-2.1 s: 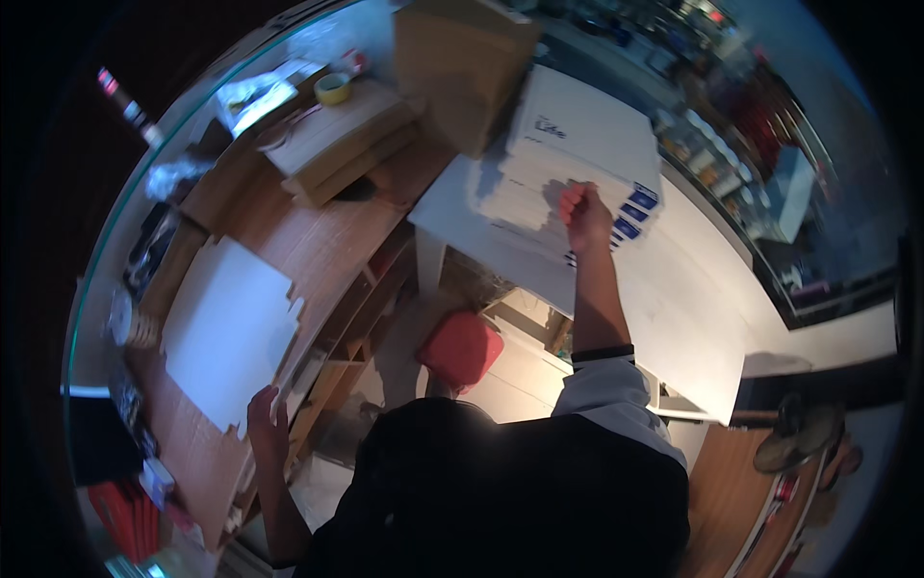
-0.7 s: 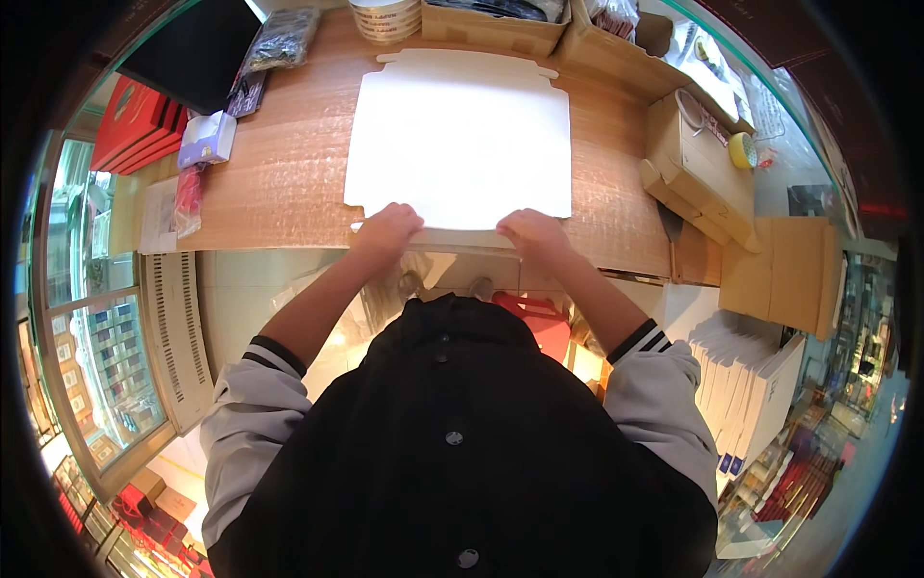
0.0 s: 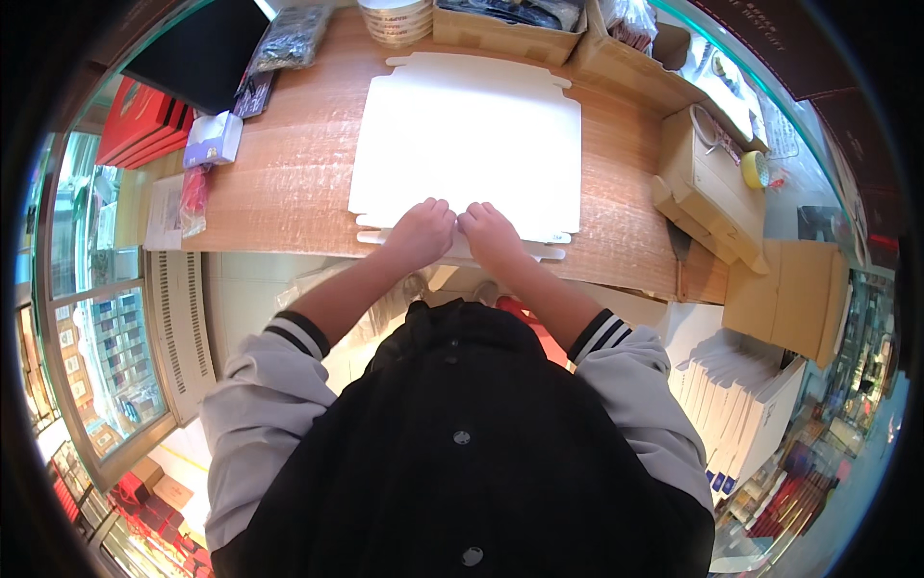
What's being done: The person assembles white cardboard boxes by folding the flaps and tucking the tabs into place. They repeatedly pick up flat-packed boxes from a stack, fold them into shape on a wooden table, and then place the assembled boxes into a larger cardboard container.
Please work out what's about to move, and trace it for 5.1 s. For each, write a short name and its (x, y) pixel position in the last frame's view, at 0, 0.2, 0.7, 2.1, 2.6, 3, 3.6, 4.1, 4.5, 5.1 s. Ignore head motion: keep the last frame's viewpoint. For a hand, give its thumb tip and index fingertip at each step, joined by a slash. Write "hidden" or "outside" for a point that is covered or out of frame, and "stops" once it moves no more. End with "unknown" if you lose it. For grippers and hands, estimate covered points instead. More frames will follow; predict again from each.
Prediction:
white fold-up cardboard cake box lid: (468, 150) (468, 144) (469, 139) (477, 156) (471, 152) (468, 152) (468, 145) (473, 145) (484, 148) (482, 166)
left hand: (447, 233)/(441, 228) (438, 223)/(424, 217) (451, 213)/(441, 217) (436, 267)/(445, 247) (430, 237)/(432, 229) (429, 249)/(429, 243) (434, 225)/(430, 221) (417, 215)/(404, 223) (443, 233)/(449, 218) (440, 261)/(446, 249)
right hand: (464, 236)/(467, 230) (486, 230)/(493, 227) (470, 212)/(479, 220) (500, 272)/(493, 278) (504, 239)/(512, 228) (476, 250)/(482, 245) (491, 223)/(508, 214) (513, 222)/(519, 230) (593, 193)/(592, 190) (509, 270)/(506, 272)

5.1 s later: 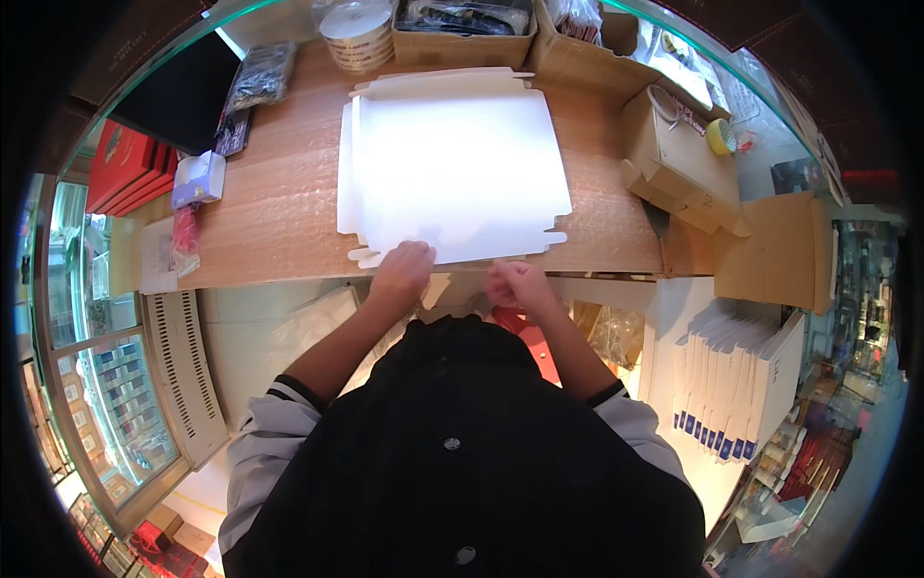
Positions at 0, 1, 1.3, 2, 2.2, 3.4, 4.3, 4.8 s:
left hand: (429, 270)/(433, 257) (437, 248)/(428, 244) (421, 228)/(404, 223) (404, 225)/(394, 236) (403, 228)/(394, 231) (430, 271)/(436, 251) (424, 253)/(422, 249) (415, 224)/(403, 219)
right hand: (497, 270)/(494, 273) (457, 247)/(461, 242) (494, 225)/(506, 220) (500, 219)/(508, 228) (513, 210)/(516, 227) (491, 274)/(489, 268) (459, 251)/(461, 247) (499, 220)/(505, 213)

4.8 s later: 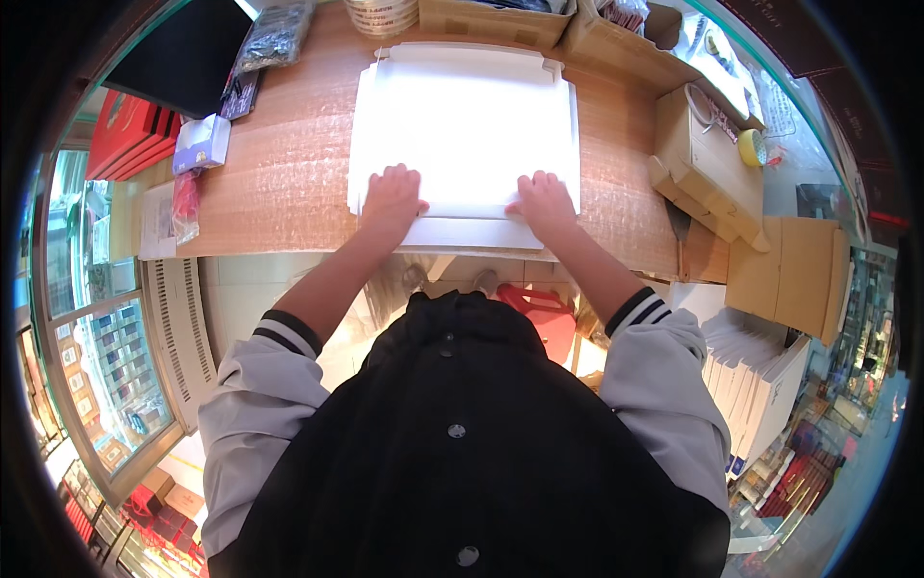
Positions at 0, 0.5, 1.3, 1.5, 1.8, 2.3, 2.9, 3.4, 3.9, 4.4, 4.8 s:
white fold-up cardboard cake box lid: (466, 136) (463, 139) (468, 134) (471, 137) (464, 144) (468, 138) (472, 149) (480, 157) (474, 159) (472, 146) (473, 161)
left hand: (426, 201)/(414, 195) (422, 198)/(411, 209) (458, 224)/(461, 209) (448, 222)/(452, 210) (444, 226)/(448, 214) (463, 271)/(471, 261) (368, 213)/(376, 198) (380, 226)/(381, 220) (388, 234)/(386, 236) (401, 215)/(403, 213) (406, 241)/(396, 237)
right hand: (515, 203)/(522, 196) (494, 203)/(502, 215) (559, 228)/(561, 213) (554, 228)/(551, 215) (545, 225)/(540, 225) (556, 230)/(558, 228) (579, 246)/(582, 240) (581, 243)/(580, 235) (550, 242)/(547, 237) (537, 224)/(534, 218) (538, 241)/(541, 237)

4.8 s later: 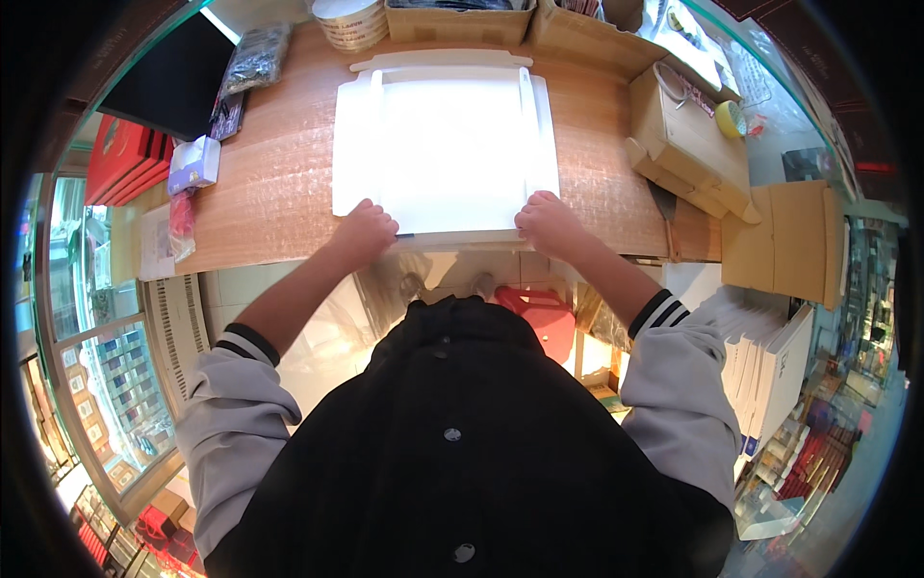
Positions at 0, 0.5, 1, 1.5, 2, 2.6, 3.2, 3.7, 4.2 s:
white fold-up cardboard cake box lid: (452, 159) (477, 154) (475, 159) (430, 152) (465, 175) (469, 138) (456, 154) (453, 155) (446, 146)
left hand: (393, 242)/(384, 238) (442, 259)/(445, 246) (437, 261)/(439, 251) (419, 246)/(427, 244) (398, 248)/(403, 241) (375, 189)/(372, 191) (372, 204)/(362, 200) (359, 221)/(368, 210) (337, 201)/(347, 197)
right hand: (522, 232)/(525, 229) (480, 245)/(478, 243) (466, 249)/(462, 247) (457, 261)/(455, 250) (479, 248)/(477, 222) (548, 173)/(561, 170) (534, 211)/(543, 203) (548, 226)/(537, 217) (555, 211)/(544, 198)

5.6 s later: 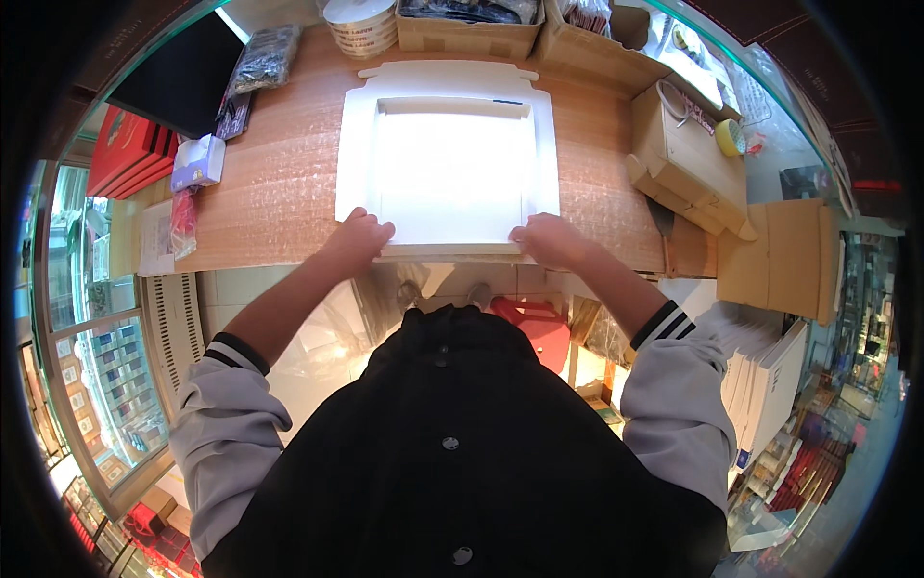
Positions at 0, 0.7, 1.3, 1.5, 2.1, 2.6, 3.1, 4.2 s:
white fold-up cardboard cake box lid: (449, 176) (451, 175) (466, 176) (459, 178) (464, 173) (407, 157) (418, 158) (403, 156)
left hand: (382, 246)/(382, 243) (394, 249)/(387, 245) (441, 277)/(446, 270) (441, 279)/(447, 276) (424, 253)/(424, 251) (418, 243)/(420, 243) (412, 240)/(412, 240) (341, 349)/(341, 345)
right hand: (526, 246)/(520, 243) (518, 243)/(523, 239) (490, 261)/(488, 260) (493, 264)/(494, 264) (472, 252)/(471, 251) (457, 260)/(452, 251) (460, 263)/(453, 248) (409, 219)/(392, 173)

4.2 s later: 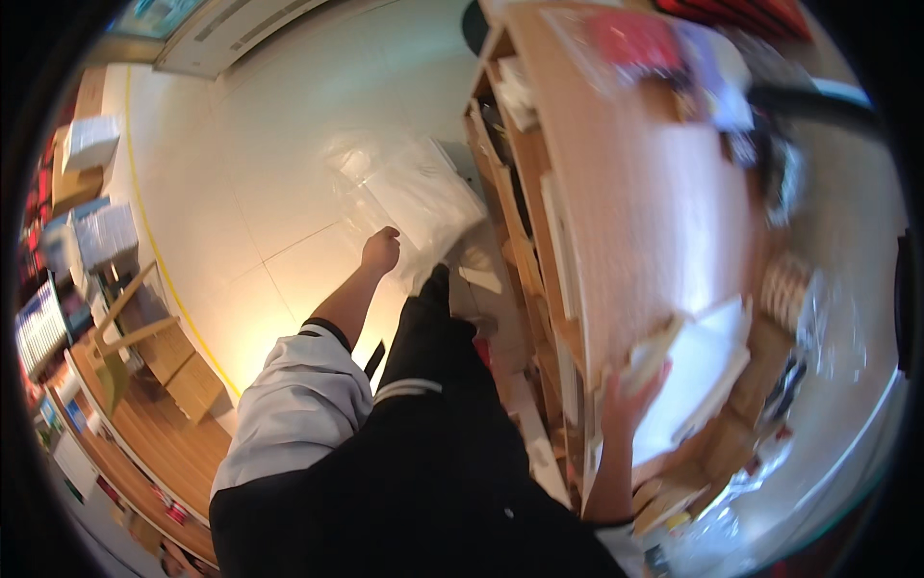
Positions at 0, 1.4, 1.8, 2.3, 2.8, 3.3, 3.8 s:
white fold-up cardboard cake box lid: (681, 379) (682, 384) (695, 451) (695, 451) (690, 382) (674, 450) outside
white square cake box base: hidden (355, 204) (462, 388) (667, 441) (685, 362) (671, 431) hidden
left hand: (395, 241)/(397, 235) (347, 201)/(338, 203) (460, 482)/(459, 462) (643, 390)/(667, 355) (671, 307)/(659, 284) (643, 414)/(647, 393) outside
right hand: (618, 376)/(664, 361) (630, 383)/(665, 370) (523, 467)/(609, 440) (617, 489)/(635, 463) (652, 416)/(647, 410) (617, 480)/(615, 469) outside

